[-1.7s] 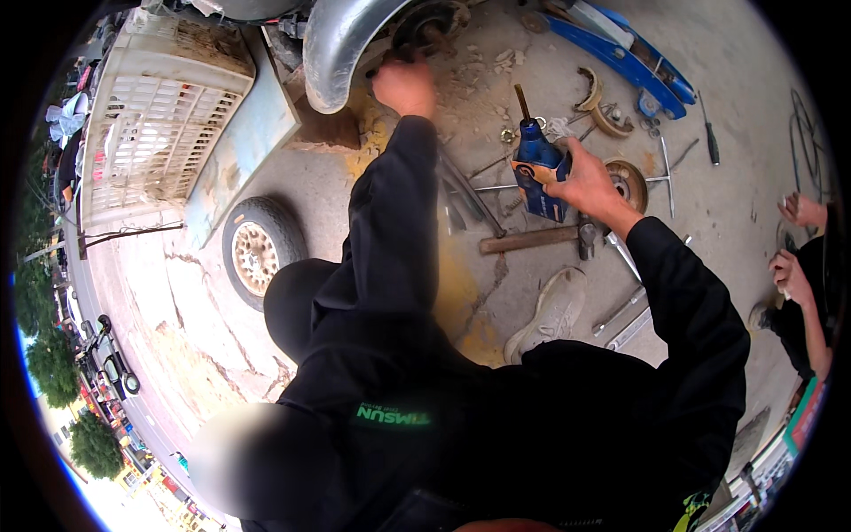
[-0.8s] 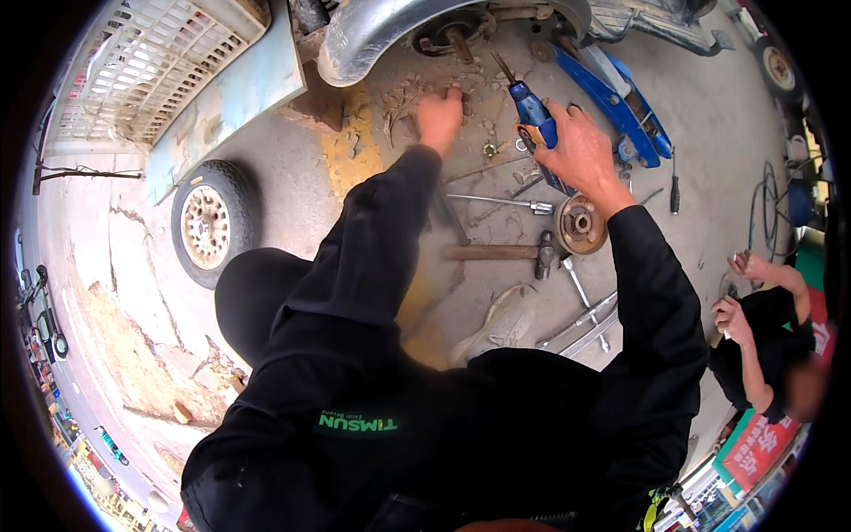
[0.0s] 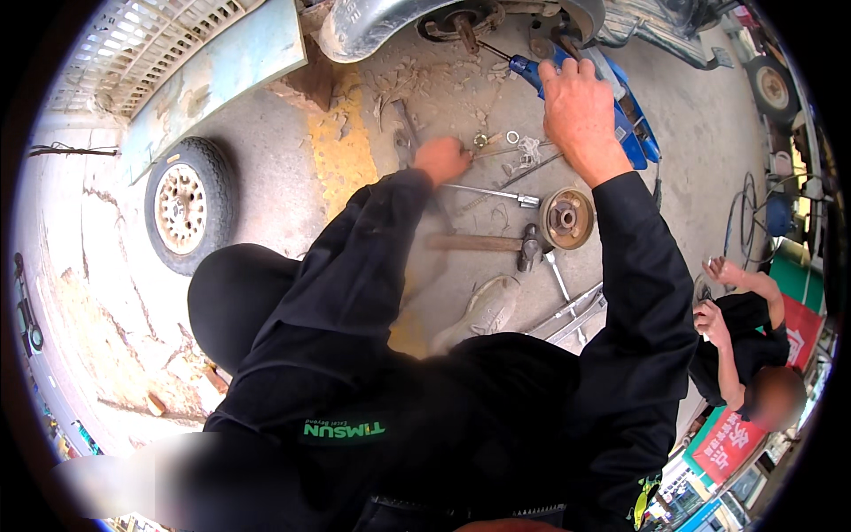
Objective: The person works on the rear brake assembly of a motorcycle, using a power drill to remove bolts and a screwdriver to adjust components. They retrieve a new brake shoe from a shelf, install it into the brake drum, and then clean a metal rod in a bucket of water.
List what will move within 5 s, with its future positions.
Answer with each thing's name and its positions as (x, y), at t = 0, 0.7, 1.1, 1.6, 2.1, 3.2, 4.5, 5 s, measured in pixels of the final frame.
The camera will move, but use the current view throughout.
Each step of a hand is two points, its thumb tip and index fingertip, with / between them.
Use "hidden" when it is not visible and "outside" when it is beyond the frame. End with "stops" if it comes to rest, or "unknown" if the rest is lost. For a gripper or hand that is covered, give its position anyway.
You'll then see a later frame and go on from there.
blue oil bottle with nozzle: (543, 80) (538, 76) (540, 76) (538, 77) (538, 78) (532, 78) (264, 165) (276, 162)
left hand: (470, 155)/(456, 157) (465, 158)/(455, 159) (467, 158)/(452, 159) (464, 158)/(451, 159) (462, 158)/(452, 159) (463, 162)/(453, 162) (390, 296)/(404, 274) (441, 335)/(445, 317)
right hand: (560, 96)/(554, 77) (556, 92)/(551, 70) (558, 92)/(554, 73) (559, 91)/(555, 73) (558, 95)/(553, 76) (553, 99)/(548, 79) (290, 174)/(290, 141) (382, 262)/(381, 257)

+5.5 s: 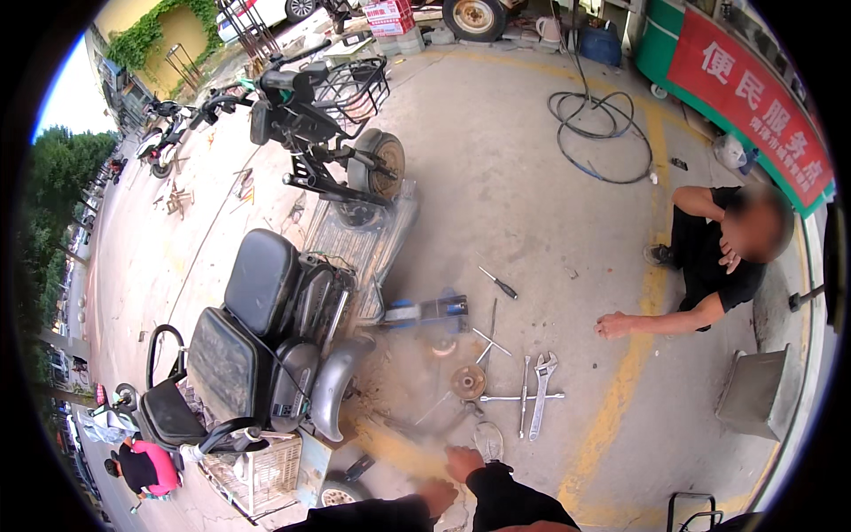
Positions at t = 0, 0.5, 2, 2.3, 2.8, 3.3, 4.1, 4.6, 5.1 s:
left hand: (450, 501)/(446, 496) (362, 496)/(356, 499) (384, 466)/(379, 466) (405, 408)/(398, 412) (433, 240)/(427, 255) (465, 112)/(462, 125) (438, 48)/(437, 54) outside (449, 10)/(448, 15)
right hand: (446, 469)/(449, 457) (586, 499)/(588, 502) (633, 492)/(629, 499) (629, 399)/(623, 410) (654, 253)/(650, 267) (633, 164)/(633, 177) (570, 55)/(573, 60) (568, 43)/(568, 47) outside

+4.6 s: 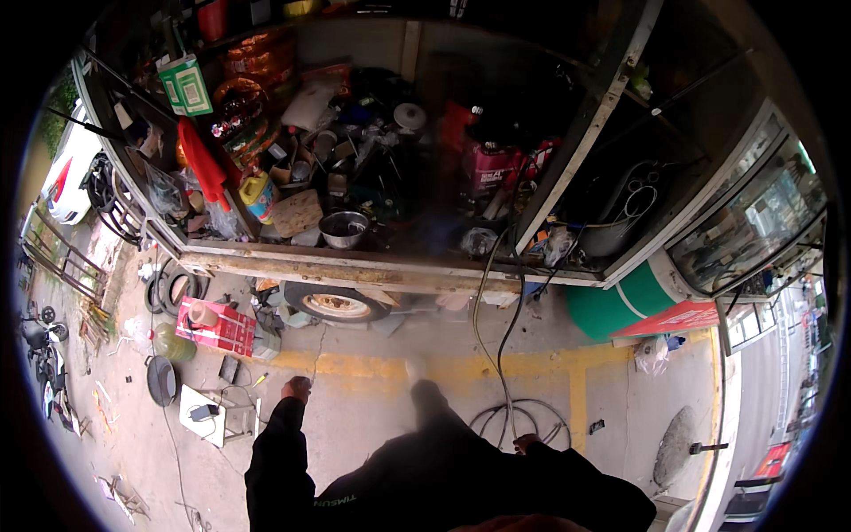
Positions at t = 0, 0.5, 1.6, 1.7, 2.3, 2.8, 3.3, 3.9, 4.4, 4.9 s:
purple parcel with yellow tape: hidden hidden hidden hidden hidden hidden hidden (683, 77) (668, 65) (666, 63)
left hand: (304, 383)/(307, 387) (337, 428)/(339, 434) (342, 382)/(343, 388) (353, 378)/(352, 383) (349, 347)/(349, 353) (355, 361)/(355, 367) (358, 347)/(358, 353) (444, 294)/(440, 290) (630, 214)/(630, 194) (674, 38)/(663, 30)
right hand: (510, 437)/(510, 443) (470, 304)/(477, 306) (466, 135)/(496, 136) (486, 146)/(508, 139) (505, 150)/(520, 140) (499, 151)/(514, 144) (467, 176)/(480, 153) (639, 200)/(655, 186) (686, 77)/(695, 89) (687, 69)/(684, 73)

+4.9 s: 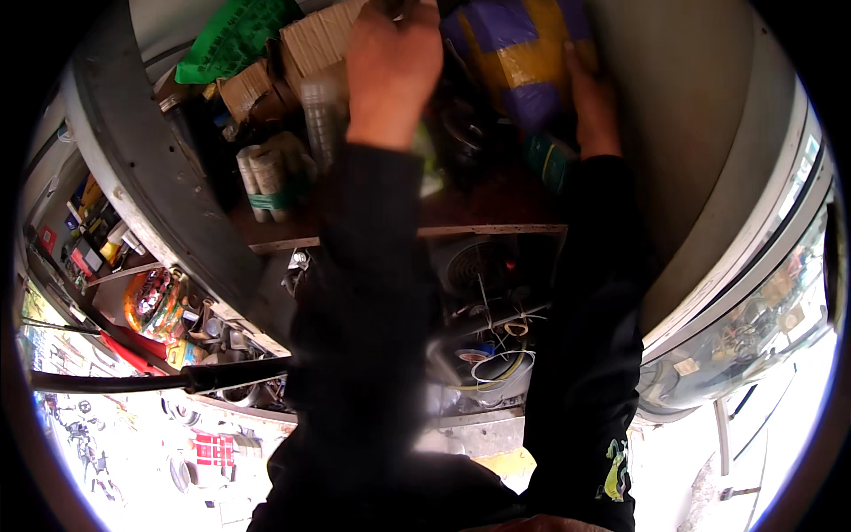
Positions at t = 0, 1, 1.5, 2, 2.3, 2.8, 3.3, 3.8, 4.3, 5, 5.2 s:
purple parcel with yellow tape: (521, 56) (483, 48) (512, 23) (505, 19) (514, 24) (525, 37) (533, 47) (531, 34) (526, 29) (533, 47) (544, 49)
black and red brake shoe box: hidden hidden hidden hidden hidden hidden hidden hidden hidden (461, 62) (466, 39)
left hand: outside outside outside outside outside outside outside (467, 89)/(460, 86) (465, 88)/(461, 85) (440, 51)/(442, 45) (425, 10)/(432, 3)
right hand: (565, 43)/(582, 54) (508, 28)/(517, 35) (561, 4)/outside outside (566, 3)/outside (575, 8)/(587, 9) (520, 46)/outside (512, 39)/outside (514, 42)/outside (518, 39)/outside (521, 49)/outside

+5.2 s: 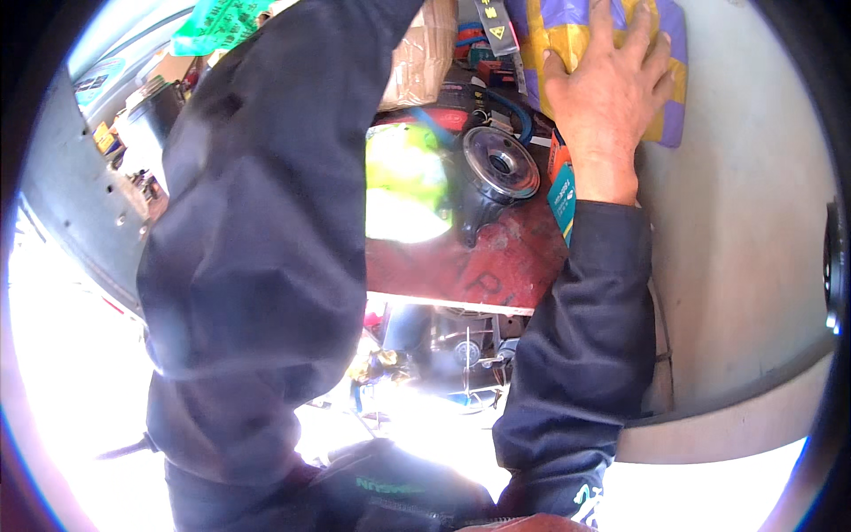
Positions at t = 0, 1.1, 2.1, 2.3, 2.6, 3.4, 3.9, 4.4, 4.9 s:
purple parcel with yellow tape: (601, 66) (569, 88) stops
black and red brake shoe box: (496, 27) (439, 378) (246, 514) (240, 518) (238, 508) (227, 488) (223, 474) (230, 496) (216, 523)
left hand: outside (371, 403)/(320, 332) outside/(222, 491) outside/(216, 502) (241, 524)/(224, 503) (242, 506)/(232, 502) (235, 496)/(219, 490) (244, 523)/(228, 512) outside
right hand: (566, 57)/outside (468, 446)/(586, 319) (240, 520)/(246, 499) (239, 529)/(241, 502) (245, 523)/(235, 482) (248, 510)/(201, 471) (242, 496)/(208, 454) (235, 508)/(228, 477) outside/(204, 494)

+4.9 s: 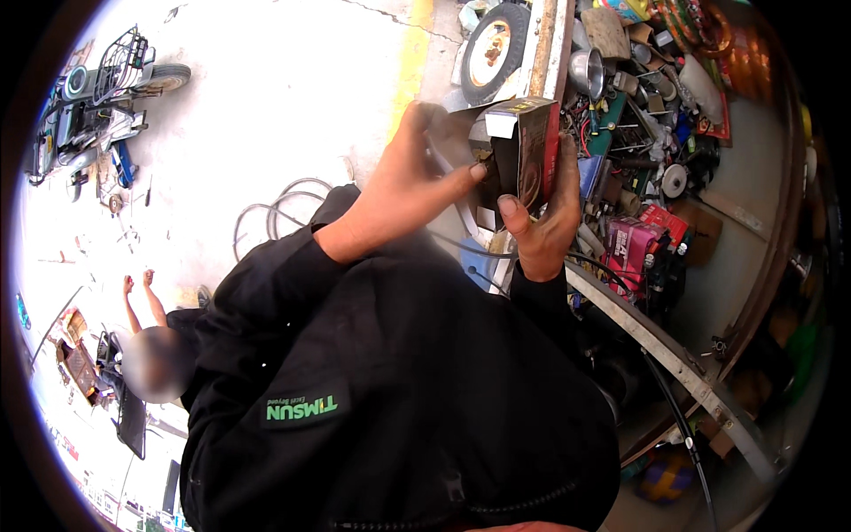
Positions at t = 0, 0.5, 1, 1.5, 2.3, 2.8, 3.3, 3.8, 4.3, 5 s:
black and red brake shoe box: (520, 160) (463, 125) (305, 122) (236, 73) (198, 66) (110, 163) (80, 198) (60, 240) (49, 273) (39, 267)
new brake shoe ring with springs: (484, 170) (399, 143) (286, 135) (185, 141) (148, 169) (133, 283) (94, 294) (81, 304) (60, 323) (36, 301)
left hand: (457, 170)/(451, 129) (420, 149)/(402, 110) (307, 140)/(305, 124) (163, 168)/(176, 134) (124, 188)/(142, 187) (119, 284)/(139, 288) (88, 292)/(96, 291) (76, 305)/(84, 305) (59, 324)/(62, 325) (34, 301)/(37, 302)
right hand: (500, 199)/(564, 137) (436, 174)/(525, 97) (308, 181)/(320, 63) (231, 144)/(267, 28) (204, 44)/(209, 46) (99, 153)/(109, 145) (72, 193)/(80, 182) (57, 238)/(57, 231) (46, 271)/(46, 264) (37, 267)/(41, 257)

